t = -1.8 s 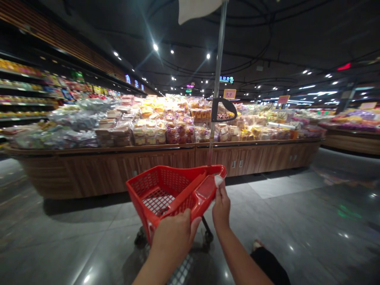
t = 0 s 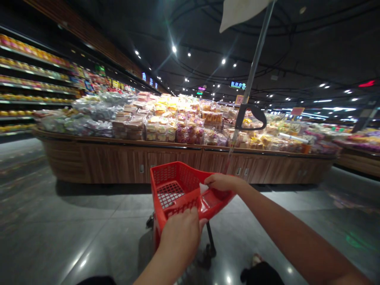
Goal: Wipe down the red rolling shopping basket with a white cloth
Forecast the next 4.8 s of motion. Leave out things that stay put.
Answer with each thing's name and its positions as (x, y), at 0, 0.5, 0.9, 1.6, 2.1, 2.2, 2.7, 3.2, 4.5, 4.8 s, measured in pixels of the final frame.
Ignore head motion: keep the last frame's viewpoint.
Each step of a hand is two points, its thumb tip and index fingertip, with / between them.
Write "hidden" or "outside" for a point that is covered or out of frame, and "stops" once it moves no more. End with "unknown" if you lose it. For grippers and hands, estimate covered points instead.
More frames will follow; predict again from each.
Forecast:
red rolling shopping basket: (181, 196) (183, 196) (186, 196) (188, 194) (188, 195) (187, 195) (189, 196) (187, 197) (192, 195) (191, 195)
white cloth: (204, 188) (200, 191) (206, 207) (209, 185) (215, 182) (217, 184) (222, 198) (214, 200) (225, 192) (219, 208)
left hand: (202, 219)/(196, 215) (201, 218)/(195, 215) (199, 218)/(194, 215) (188, 211)/(185, 204) (181, 208)/(180, 203) (180, 208)/(180, 203) (176, 209)/(176, 203) (171, 209)/(170, 201) (178, 206)/(176, 198) (178, 209)/(175, 200)
right hand: (208, 187)/(206, 195) (204, 191)/(200, 196) (215, 214)/(201, 213) (215, 187)/(208, 186) (217, 186)/(215, 189) (220, 188)/(216, 189) (222, 209)/(217, 210) (216, 206)/(211, 197) (223, 203)/(219, 193) (231, 204)/(222, 199)

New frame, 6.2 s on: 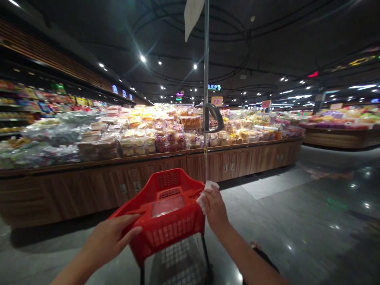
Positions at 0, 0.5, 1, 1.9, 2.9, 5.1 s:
red rolling shopping basket: (168, 207) (166, 206) (165, 203) (158, 200) (158, 202) (169, 202)
white cloth: (207, 194) (204, 191) (202, 190) (186, 198) (192, 205) (191, 210)
left hand: (141, 229)/(143, 216) (137, 224)/(139, 213) (128, 219)/(134, 205) (182, 213)/(180, 204) (179, 217)/(176, 207) (174, 223)/(169, 226)
right hand: (203, 197)/(198, 193) (206, 195)/(200, 191) (206, 189)/(200, 191) (191, 195)/(189, 204) (195, 210)/(191, 200) (181, 235)/(186, 215)

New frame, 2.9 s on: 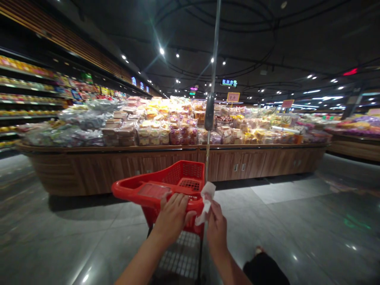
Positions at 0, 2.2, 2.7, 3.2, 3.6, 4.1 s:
red rolling shopping basket: (173, 192) (185, 193) (185, 198) (187, 202) (193, 203) (197, 207)
white cloth: (206, 199) (204, 204) (201, 205) (196, 218) (201, 214) (190, 217)
left hand: (193, 209)/(190, 198) (189, 214)/(184, 216) (181, 225)/(177, 224) (180, 230)/(170, 230) (170, 226)/(163, 226) (171, 214)/(168, 211)
right hand: (209, 205)/(205, 194) (194, 227)/(199, 208) (202, 220)/(199, 203) (197, 214)/(191, 207) (204, 214)/(197, 208) (197, 218)/(187, 209)

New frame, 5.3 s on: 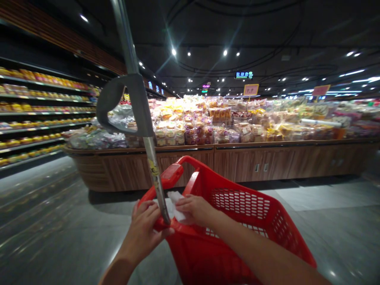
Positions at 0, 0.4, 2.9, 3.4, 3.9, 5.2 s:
white cloth: (175, 205) (195, 174) hidden hidden outside outside
right hand: (179, 214)/(177, 208) (196, 181)/(191, 174) (221, 236)/(227, 239) (218, 212)/(219, 216) (223, 220)/(227, 226) outside

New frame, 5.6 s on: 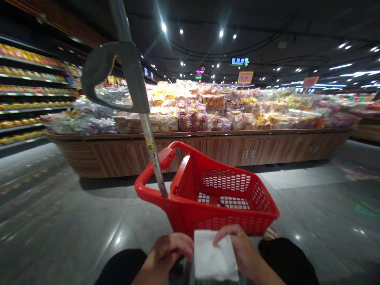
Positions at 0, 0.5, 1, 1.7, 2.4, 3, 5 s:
red rolling shopping basket: (212, 195) (212, 195) (210, 197) (209, 196) (211, 196) (211, 195) (205, 188)
white cloth: (214, 255) (217, 212) (200, 201) (196, 202) (195, 199) (204, 200) (237, 200)
left hand: (183, 246)/(190, 251) (157, 191)/(157, 181) (161, 189)/(162, 193) (160, 189)/(162, 195) (167, 193)/(161, 192) (169, 194)/(163, 191) (203, 207)/(202, 199)
right hand: (220, 241)/(216, 241) (225, 202)/(222, 200) (200, 216)/(191, 201) (209, 218)/(196, 200) (201, 209)/(191, 196) (204, 206)/(195, 193) (239, 206)/(228, 196)

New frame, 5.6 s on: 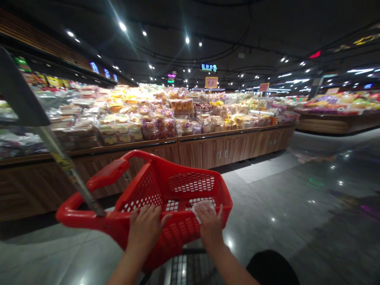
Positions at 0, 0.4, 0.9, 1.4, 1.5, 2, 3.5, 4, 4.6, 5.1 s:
red rolling shopping basket: (166, 206) (164, 206) (160, 204) (154, 203) (153, 203) (153, 205) (144, 209) (143, 211) stops
white cloth: (202, 210) (218, 210) (221, 210) (217, 214) (224, 213) (213, 214) (205, 221) (207, 211) (206, 207) (209, 207)
left hand: (168, 214)/(160, 216) (166, 214)/(158, 216) (160, 213)/(152, 215) (147, 214)/(140, 212) (147, 215)/(143, 208) (197, 220)/(194, 219) (183, 233)/(179, 233) (180, 237)/(175, 237) (177, 241)/(172, 239) (178, 245)/(171, 242)
right hand: (204, 217)/(194, 207) (221, 219)/(208, 207) (228, 223)/(213, 207) (231, 228)/(217, 211) (233, 222)/(224, 207) (214, 226)/(209, 217) (208, 224)/(201, 221) (209, 213)/(204, 212) (206, 210)/(202, 211) (209, 202)/(207, 205)

